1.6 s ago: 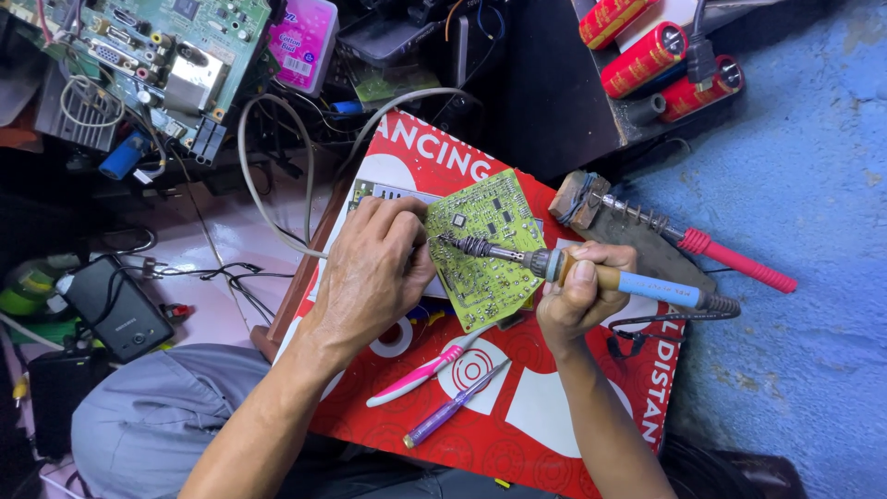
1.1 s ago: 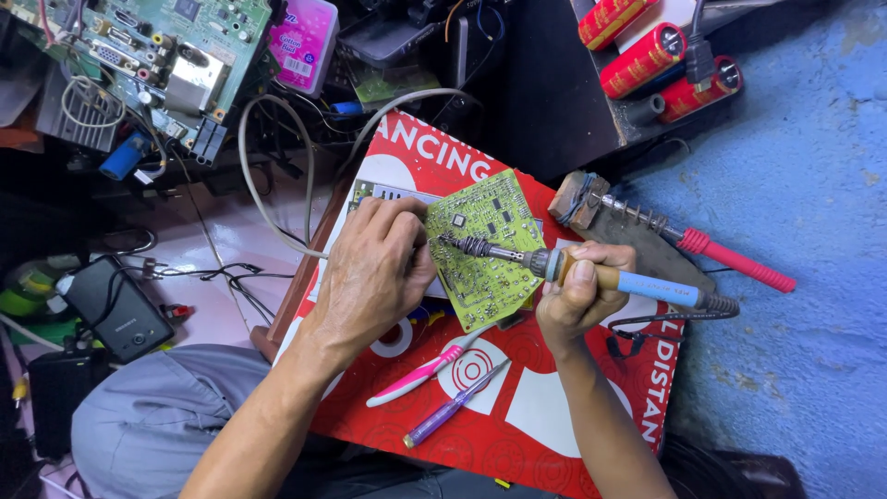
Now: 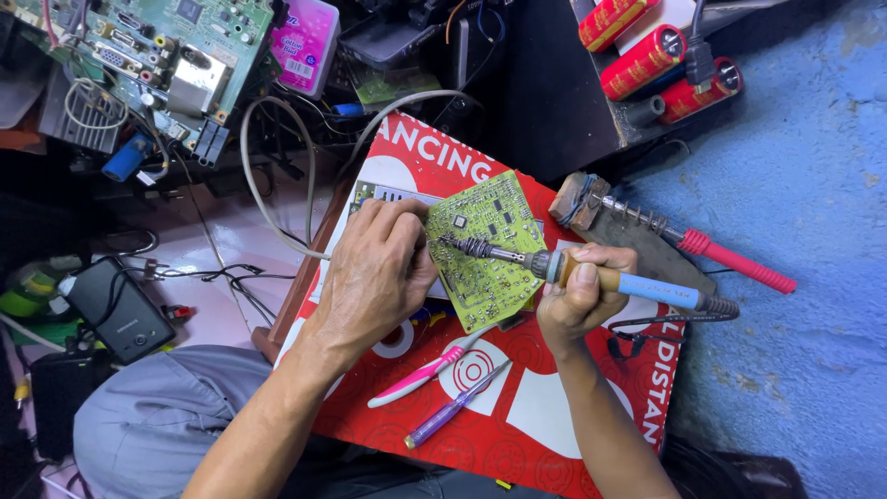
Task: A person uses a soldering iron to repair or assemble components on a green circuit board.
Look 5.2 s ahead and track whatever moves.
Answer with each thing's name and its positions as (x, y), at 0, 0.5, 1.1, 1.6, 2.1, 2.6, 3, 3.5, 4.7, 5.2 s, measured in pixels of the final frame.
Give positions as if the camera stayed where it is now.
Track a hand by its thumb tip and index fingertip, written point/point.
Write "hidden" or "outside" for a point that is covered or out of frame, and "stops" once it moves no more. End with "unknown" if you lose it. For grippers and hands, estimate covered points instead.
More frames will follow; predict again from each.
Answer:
soldering iron with blue and tan handle: (574, 272) (573, 272) (572, 272) (573, 272) (566, 289) (550, 324) (549, 329) (541, 329) (534, 331) (561, 308)
right hand: (585, 263)/(580, 260) (591, 263)/(586, 262) (588, 264)/(584, 261) (587, 265)/(584, 263) (572, 287)/(571, 278) (548, 330)/(560, 319) (549, 340)/(562, 327) (538, 338)/(552, 328) (532, 344)/(543, 329) (564, 310)/(562, 296)

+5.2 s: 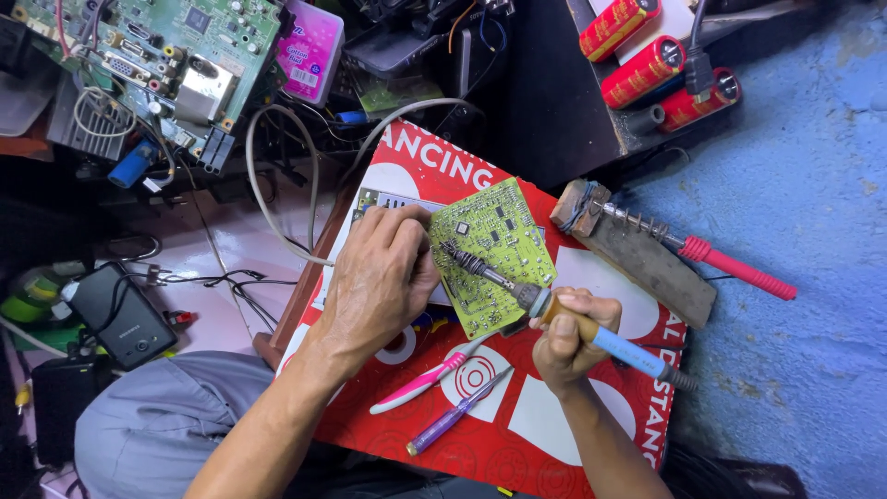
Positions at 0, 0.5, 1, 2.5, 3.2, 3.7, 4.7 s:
soldering iron with blue and tan handle: (561, 313) (572, 295) (564, 281) (580, 291) (581, 283) (571, 281) (569, 270)
left hand: (420, 247)/(419, 252) (420, 247)/(421, 252) (424, 231)/(424, 229) (442, 232)/(428, 232) (433, 221)/(421, 221) (445, 228)/(442, 225) (447, 250)/(446, 253)
right hand: (564, 315)/(563, 301) (587, 310)/(588, 284) (558, 293)/(576, 268) (569, 297)/(578, 274) (569, 289)/(582, 266) (558, 293)/(563, 272) (559, 285)/(559, 258)

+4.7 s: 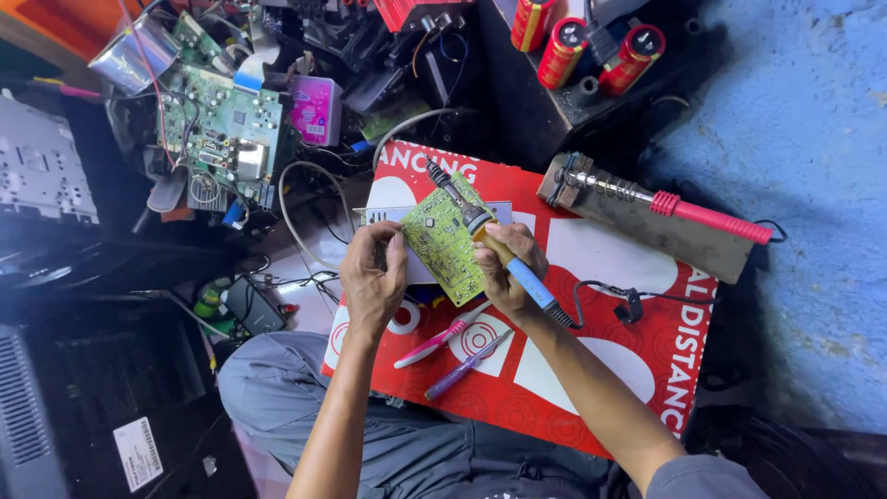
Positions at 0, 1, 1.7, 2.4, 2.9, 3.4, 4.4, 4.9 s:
soldering iron with blue and tan handle: (491, 237) (488, 236) (487, 237) (488, 233) (482, 228) (484, 226) (485, 231) (513, 224)
left hand: (397, 235)/(400, 237) (395, 234)/(396, 231) (404, 229)/(403, 239) (393, 229)/(400, 227) (430, 242)/(437, 239) (445, 244)/(451, 242) (401, 239)/(399, 239) (400, 246)/(399, 249)
right hand: (480, 250)/(485, 228) (480, 250)/(486, 226) (477, 248)/(486, 225) (481, 245)/(489, 221) (466, 248)/(474, 226) (454, 242)/(463, 232) (477, 254)/(475, 235) (507, 232)/(521, 220)

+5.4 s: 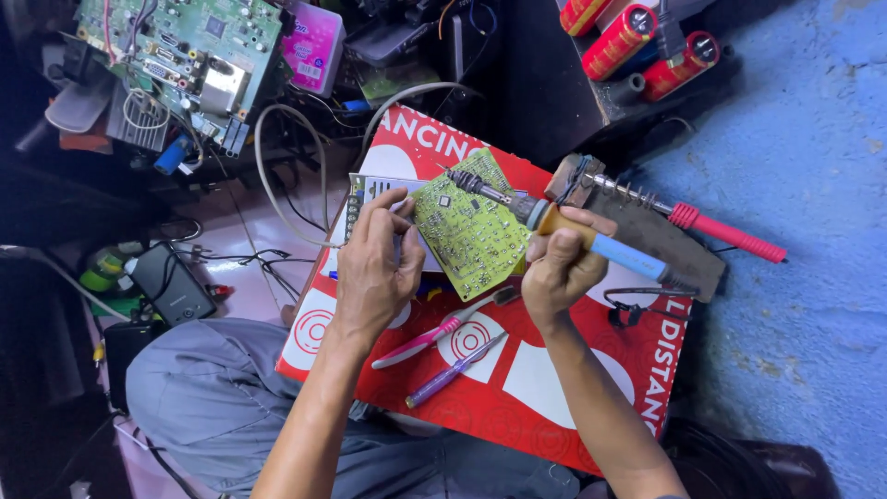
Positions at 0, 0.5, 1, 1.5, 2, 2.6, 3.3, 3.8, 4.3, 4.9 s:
soldering iron with blue and tan handle: (557, 225) (575, 203) (560, 203) (568, 227) (565, 225) (568, 222) (584, 221) (569, 218) (551, 217) (550, 215)
left hand: (410, 230)/(408, 236) (411, 223)/(411, 224) (405, 211)/(404, 212) (407, 225)/(405, 225) (403, 216)/(399, 218) (404, 223)/(396, 218) (388, 218)/(384, 223) (392, 225)/(384, 230) (404, 225)/(396, 231) (407, 220)/(398, 228)
right hand: (572, 233)/(564, 214) (606, 193)/(581, 184) (593, 193)/(566, 189) (603, 212)/(588, 219) (599, 210)/(584, 217) (597, 206)/(588, 219) (618, 206)/(609, 213) (597, 201)/(591, 212) (580, 203)/(573, 212) (579, 202)/(569, 209)

